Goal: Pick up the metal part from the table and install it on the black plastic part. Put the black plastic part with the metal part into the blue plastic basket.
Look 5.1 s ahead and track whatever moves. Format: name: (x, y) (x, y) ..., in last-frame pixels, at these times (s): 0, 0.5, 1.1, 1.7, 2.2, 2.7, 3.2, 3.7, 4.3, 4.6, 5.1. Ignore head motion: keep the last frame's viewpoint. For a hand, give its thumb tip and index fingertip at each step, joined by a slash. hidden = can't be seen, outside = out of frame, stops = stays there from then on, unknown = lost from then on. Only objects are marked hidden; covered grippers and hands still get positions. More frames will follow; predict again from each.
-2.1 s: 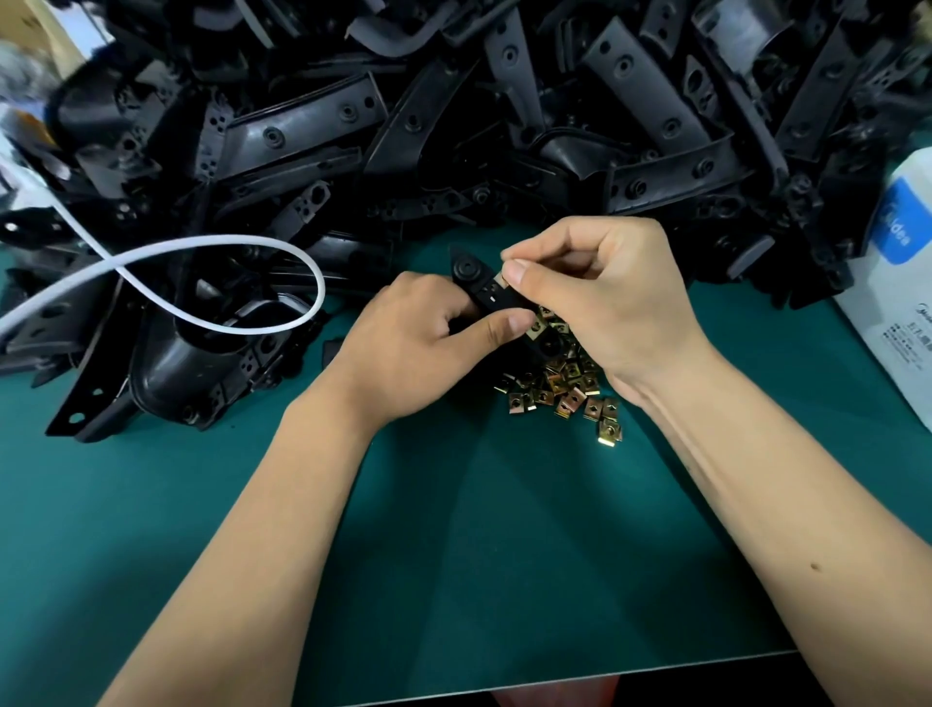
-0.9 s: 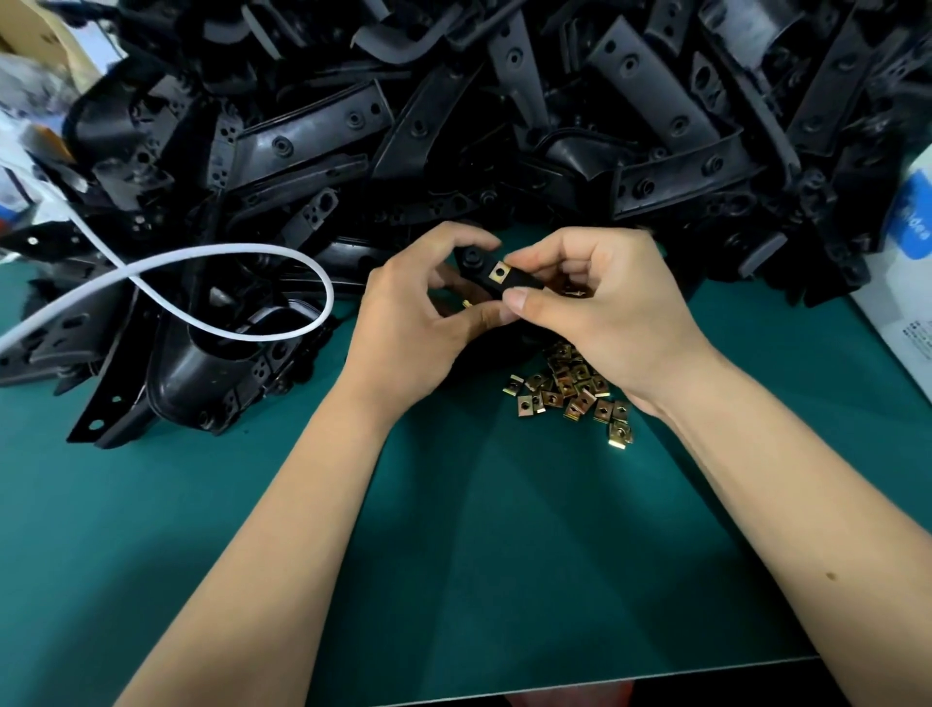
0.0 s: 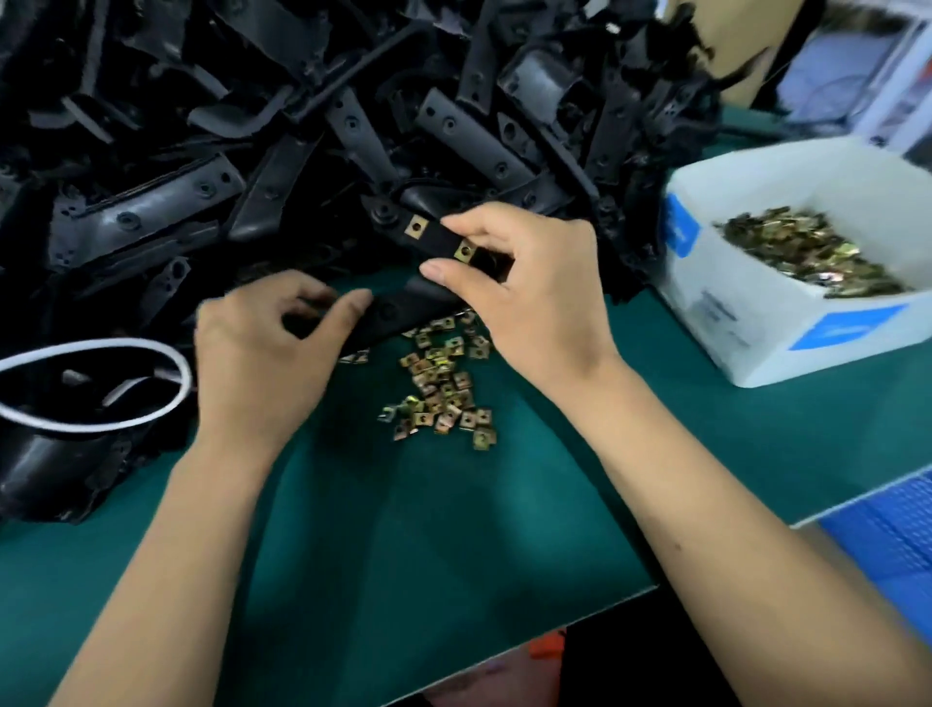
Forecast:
black plastic bracket: (419, 280) outside (876, 674) hidden hidden hidden hidden hidden hidden hidden hidden
black plastic bracket: (521, 204) (521, 204) (521, 204) (521, 204) (521, 204) (521, 204) (521, 204) (434, 144) (394, 242) (366, 270) (358, 311)
left hand: (358, 284)/(339, 296) outside (890, 624)/(896, 625) (823, 196)/(854, 187) (360, 321)/(345, 302) (293, 300)/(263, 272) (387, 233)/(388, 240) (389, 202)/(404, 204) (396, 294)/(370, 322) (349, 244)/(352, 171) (408, 372)/(371, 234)
right hand: (430, 258)/(448, 219) outside (906, 675)/(898, 670) (852, 256)/(844, 270) (387, 386)/(409, 348) (428, 307)/(422, 305) (429, 338)/(398, 319) (435, 267)/(413, 305) (419, 267)/(403, 265) (416, 275)/(394, 276) (416, 287)/(412, 313)

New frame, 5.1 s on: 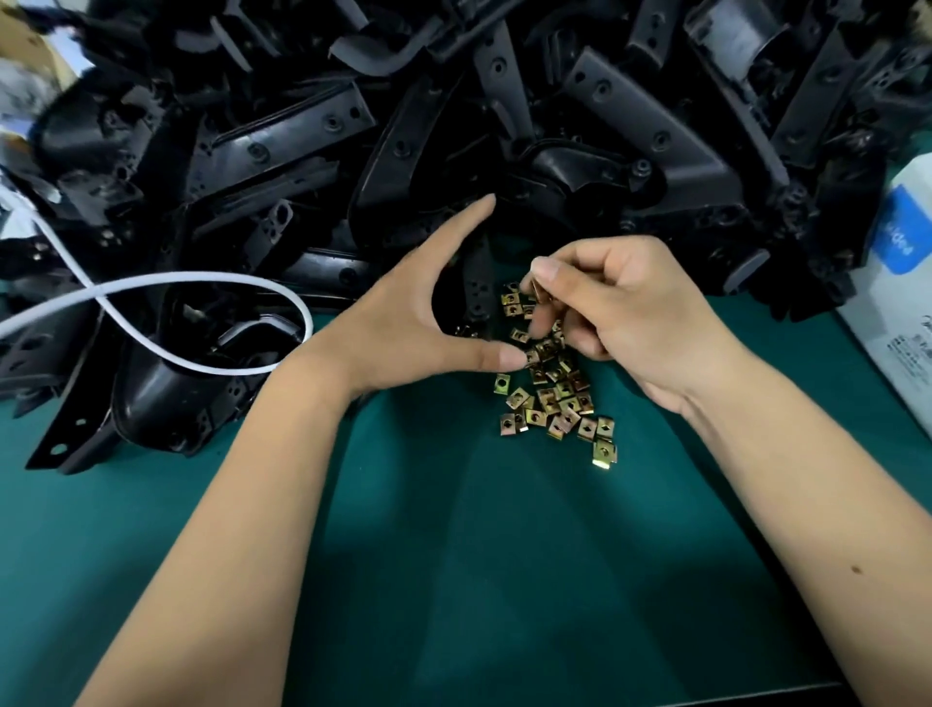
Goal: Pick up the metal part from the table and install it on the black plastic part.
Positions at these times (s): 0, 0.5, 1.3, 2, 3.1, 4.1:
black plastic bracket: (469, 284) (496, 295) (467, 260) (496, 288) (496, 282) (497, 279)
brass metal clip: (537, 287) (534, 297) (519, 292) stops
left hand: (523, 362)/(499, 198) (531, 374)/(515, 208) (512, 304)/(492, 197) (554, 377)/(503, 192) (553, 353)/(497, 193) (549, 348)/(496, 199)
right hand: (542, 265)/(531, 294) (540, 291)/(528, 285) (532, 302)/(530, 303) (543, 287)/(530, 290) (530, 268)/(538, 315) (532, 267)/(542, 315)

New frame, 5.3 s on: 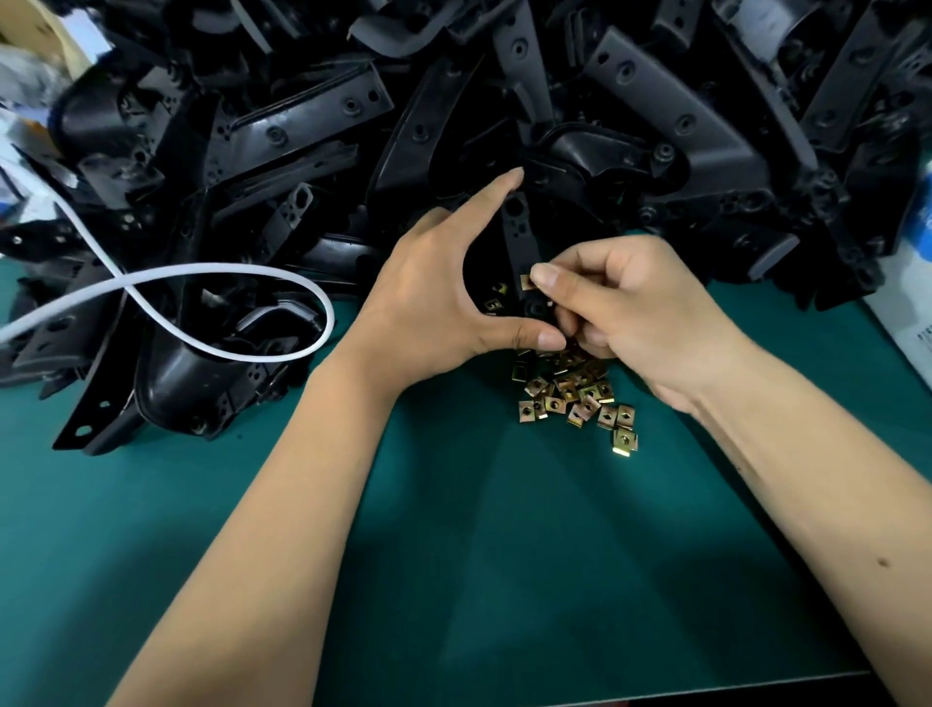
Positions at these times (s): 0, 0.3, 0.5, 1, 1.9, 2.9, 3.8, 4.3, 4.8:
black plastic bracket: (514, 259) (478, 259) (468, 242) (474, 245) (542, 277) (545, 279) (540, 279) (526, 262) (536, 237)
brass metal clip: (527, 281) (496, 277) (486, 258) (492, 263) (554, 309) (558, 309) (556, 311) (543, 285) (545, 271)
brass metal clip: hidden hidden hidden hidden (571, 238) (566, 251) (548, 256) (532, 230) (536, 216)
left hand: (564, 342)/(516, 170) (523, 326)/(477, 169) (514, 298)/(459, 156) (517, 307)/(469, 159) (571, 369)/(556, 194) (578, 371)/(559, 181) (574, 370)/(551, 187) (567, 332)/(521, 173) (518, 308)/(519, 138)
right hand: (540, 266)/(536, 299) (516, 333)/(541, 339) (507, 382)/(523, 350) (502, 378)/(517, 362) (579, 242)/(572, 238) (573, 246)/(572, 251) (562, 251)/(562, 287) (600, 196)/(555, 234) (510, 281)/(545, 312)

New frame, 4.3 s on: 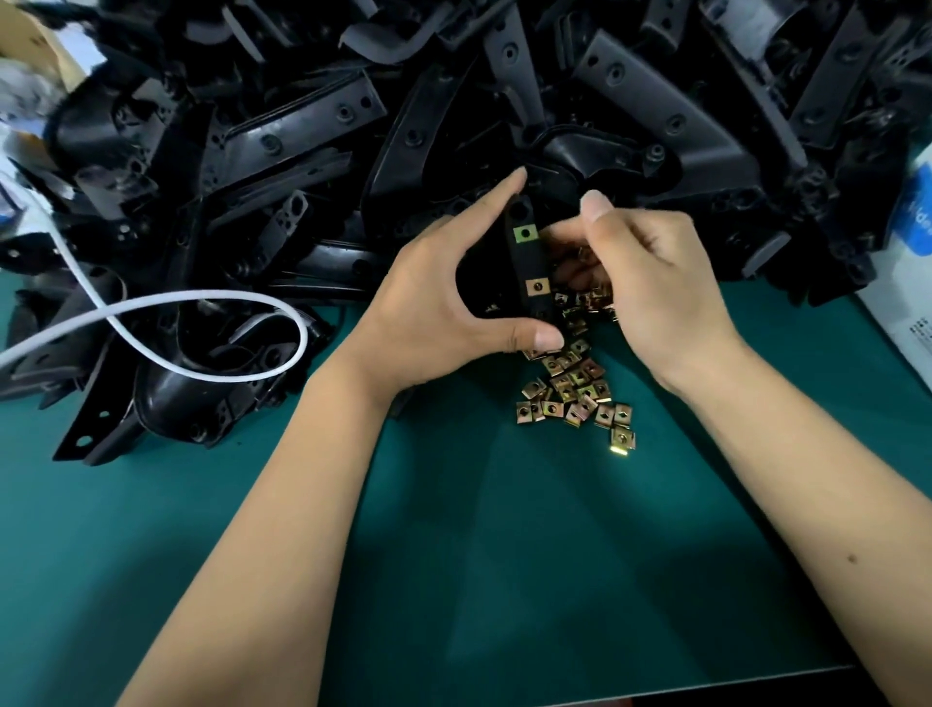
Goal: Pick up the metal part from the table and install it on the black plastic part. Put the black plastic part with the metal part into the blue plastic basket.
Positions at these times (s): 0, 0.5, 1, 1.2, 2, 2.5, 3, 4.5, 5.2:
black plastic bracket: (520, 265) (529, 240) outside hidden outside hidden hidden hidden hidden
black plastic bracket: (414, 137) (414, 137) (414, 137) (414, 137) (414, 137) (414, 137) (414, 137) (471, 274) (425, 226)
brass metal clip: (537, 287) (540, 273) outside hidden hidden hidden hidden hidden hidden
brass metal clip: (526, 233) (529, 219) outside hidden hidden hidden hidden hidden hidden
left hand: (562, 333)/(514, 177) (514, 310)/(511, 142) (906, 168)/(811, 84) outside outside outside (462, 245)/(460, 197) (492, 260)/(502, 246) (468, 234)/(496, 222)
right hand: (592, 198)/(548, 236) (505, 284)/(541, 313) outside outside outside outside (471, 349)/(508, 289) (541, 225)/(535, 255) (555, 237)/(544, 217)

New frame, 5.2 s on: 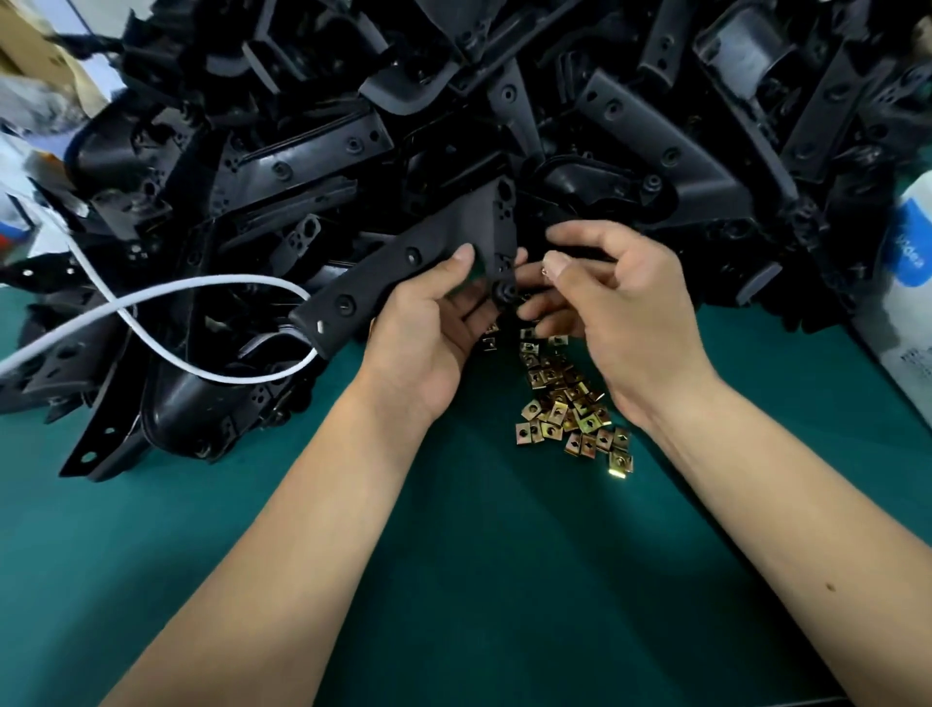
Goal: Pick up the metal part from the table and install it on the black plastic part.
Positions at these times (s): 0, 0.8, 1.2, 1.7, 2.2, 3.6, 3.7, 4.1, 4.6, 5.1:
black plastic bracket: (430, 251) (430, 257) (428, 258) (430, 259) (437, 258) (412, 253) (411, 257) (416, 262) (438, 263) (457, 269)
brass metal clip: (546, 270) (533, 270) (539, 273) (525, 269) (528, 264) (483, 286) (479, 285) (481, 294) (499, 297) (516, 317)
left hand: (471, 258)/(498, 247) (487, 257)/(494, 251) (483, 253)/(492, 248) (480, 252)/(496, 248) (487, 258)/(508, 258) (490, 241)/(495, 250) (487, 239)/(482, 262) (491, 244)/(499, 258) (507, 248)/(514, 264) (533, 270)/(546, 278)
right hand: (555, 263)/(544, 243) (542, 278)/(527, 267) (546, 275)/(536, 244) (539, 266)/(525, 248) (538, 268)/(532, 257) (550, 347)/(550, 333) (551, 345)/(552, 335) (554, 284)/(562, 277) (541, 264)/(545, 259) (545, 271)/(574, 241)

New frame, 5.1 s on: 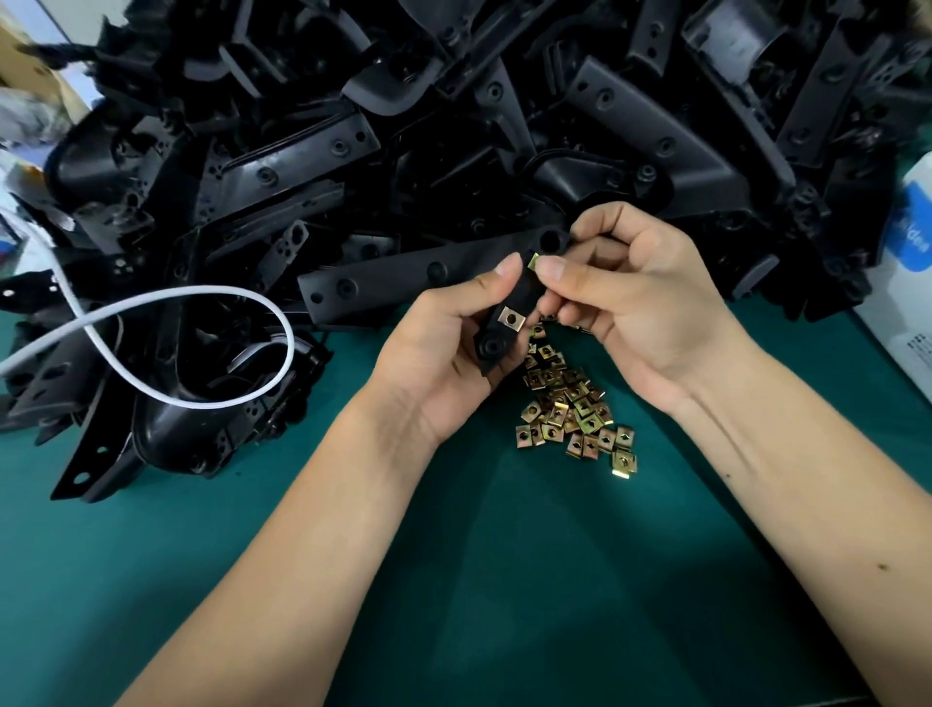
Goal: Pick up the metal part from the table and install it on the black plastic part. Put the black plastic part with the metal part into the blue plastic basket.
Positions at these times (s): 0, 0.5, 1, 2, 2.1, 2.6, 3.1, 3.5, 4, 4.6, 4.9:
black plastic bracket: (449, 271) (450, 255) (824, 181) outside outside hidden hidden hidden hidden hidden hidden
black plastic bracket: hidden hidden hidden hidden hidden hidden hidden (730, 185) (633, 144) (385, 199) (433, 229)
brass metal clip: (534, 262) (546, 286) hidden hidden hidden hidden hidden hidden hidden hidden hidden
left hand: (527, 269)/(541, 276) (531, 274)/(535, 274) (859, 291)/(847, 311) outside outside outside (713, 258)/(723, 284) (693, 174)/(699, 156) (556, 157)/(535, 155) (414, 220)/(427, 223) (482, 280)/(462, 226)
right hand: (539, 270)/(568, 237) (538, 267)/(517, 250) (906, 228)/outside outside outside outside (743, 232)/(732, 247) (817, 201)/(792, 202) (811, 73)/(818, 53) (508, 339)/(527, 326) (508, 373)/(517, 354)

